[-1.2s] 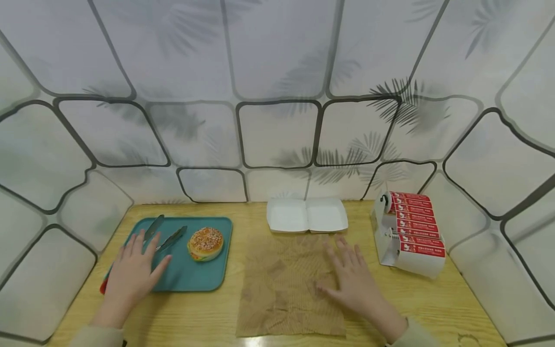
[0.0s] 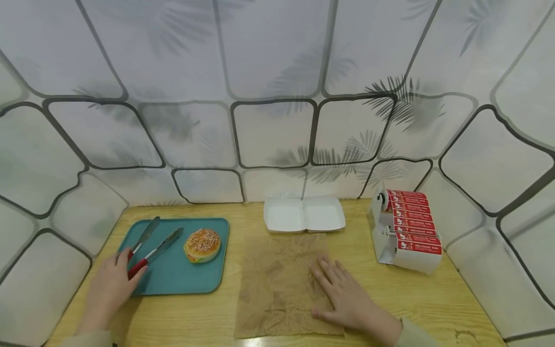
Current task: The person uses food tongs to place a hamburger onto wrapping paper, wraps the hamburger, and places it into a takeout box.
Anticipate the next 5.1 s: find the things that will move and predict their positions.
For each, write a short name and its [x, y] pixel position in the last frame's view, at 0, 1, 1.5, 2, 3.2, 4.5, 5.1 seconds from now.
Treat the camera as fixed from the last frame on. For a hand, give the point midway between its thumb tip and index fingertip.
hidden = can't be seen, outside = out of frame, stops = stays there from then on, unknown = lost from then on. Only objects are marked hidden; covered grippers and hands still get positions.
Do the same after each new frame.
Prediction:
red-handled metal tongs: [144, 253] [145, 252] [146, 251] [138, 251] [142, 270] [167, 275] [169, 275]
left hand: [137, 257] [132, 265] [132, 264] [124, 264] [126, 289] [155, 292] [156, 292]

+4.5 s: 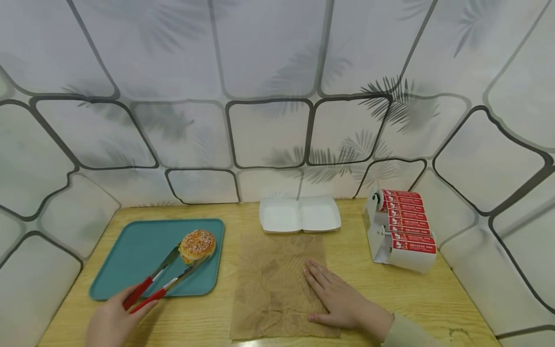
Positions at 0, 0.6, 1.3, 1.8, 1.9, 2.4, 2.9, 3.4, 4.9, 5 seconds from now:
red-handled metal tongs: [161, 280] [162, 279] [164, 278] [166, 277] [168, 276] [177, 273] [196, 273] [214, 280] [242, 297] [242, 298]
sesame bun hamburger: [198, 247] [198, 246] [200, 244] [203, 243] [205, 241] [215, 238] [236, 242] [255, 249] [285, 277] [285, 277]
left hand: [149, 296] [150, 295] [153, 291] [155, 289] [156, 288] [166, 283] [186, 284] [204, 288] [233, 306] [233, 305]

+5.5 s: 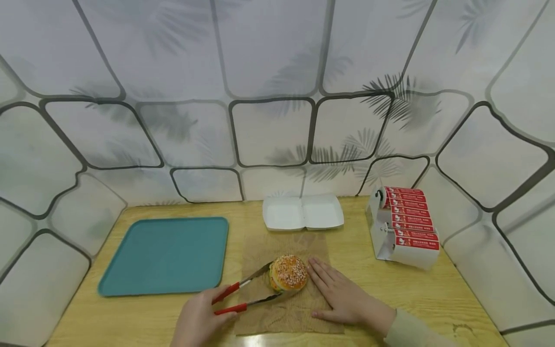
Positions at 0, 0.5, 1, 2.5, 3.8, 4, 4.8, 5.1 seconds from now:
red-handled metal tongs: [245, 294] [245, 293] [245, 293] [236, 279] [193, 260] [188, 259] [180, 257] [179, 257]
left hand: [235, 301] [234, 300] [234, 299] [226, 286] [183, 270] [179, 268] [171, 267] [169, 267]

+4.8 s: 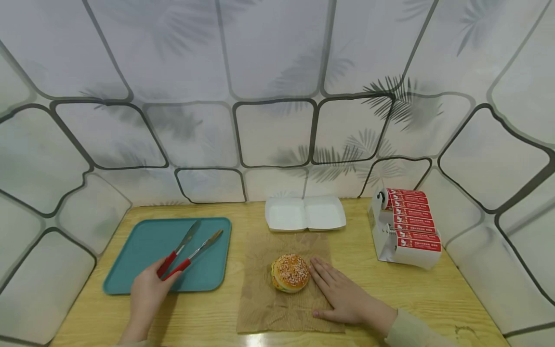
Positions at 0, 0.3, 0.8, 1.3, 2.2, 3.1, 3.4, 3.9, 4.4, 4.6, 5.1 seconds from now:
left hand: [175, 266] [173, 266] [172, 267] [172, 267] [179, 253] [215, 246] [225, 244] [236, 240] [245, 237] stops

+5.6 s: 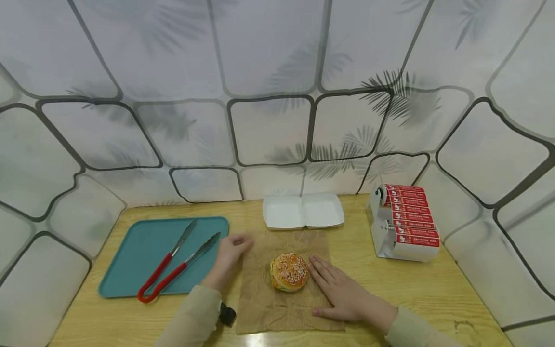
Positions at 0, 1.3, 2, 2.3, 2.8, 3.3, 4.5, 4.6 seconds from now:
brown wrapping paper: [288, 294] [289, 294] [294, 295] [295, 295] [296, 295] [295, 293] [300, 287] [300, 287]
left hand: [250, 239] [264, 238] [294, 261] [293, 270] [294, 278] [292, 274] unknown

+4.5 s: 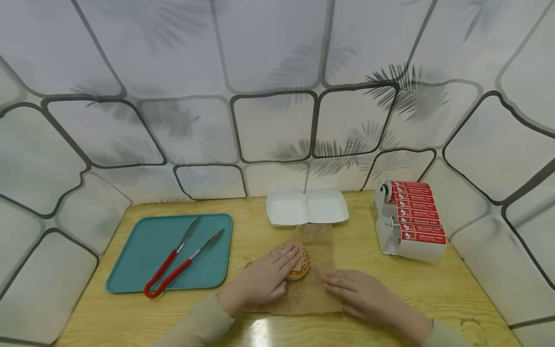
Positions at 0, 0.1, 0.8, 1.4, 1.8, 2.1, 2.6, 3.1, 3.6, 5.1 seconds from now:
brown wrapping paper: [304, 284] [304, 284] [304, 279] [299, 267] stops
right hand: [328, 295] [329, 295] [318, 273] [304, 251] [299, 245] [298, 244] [295, 243] [296, 242] stops

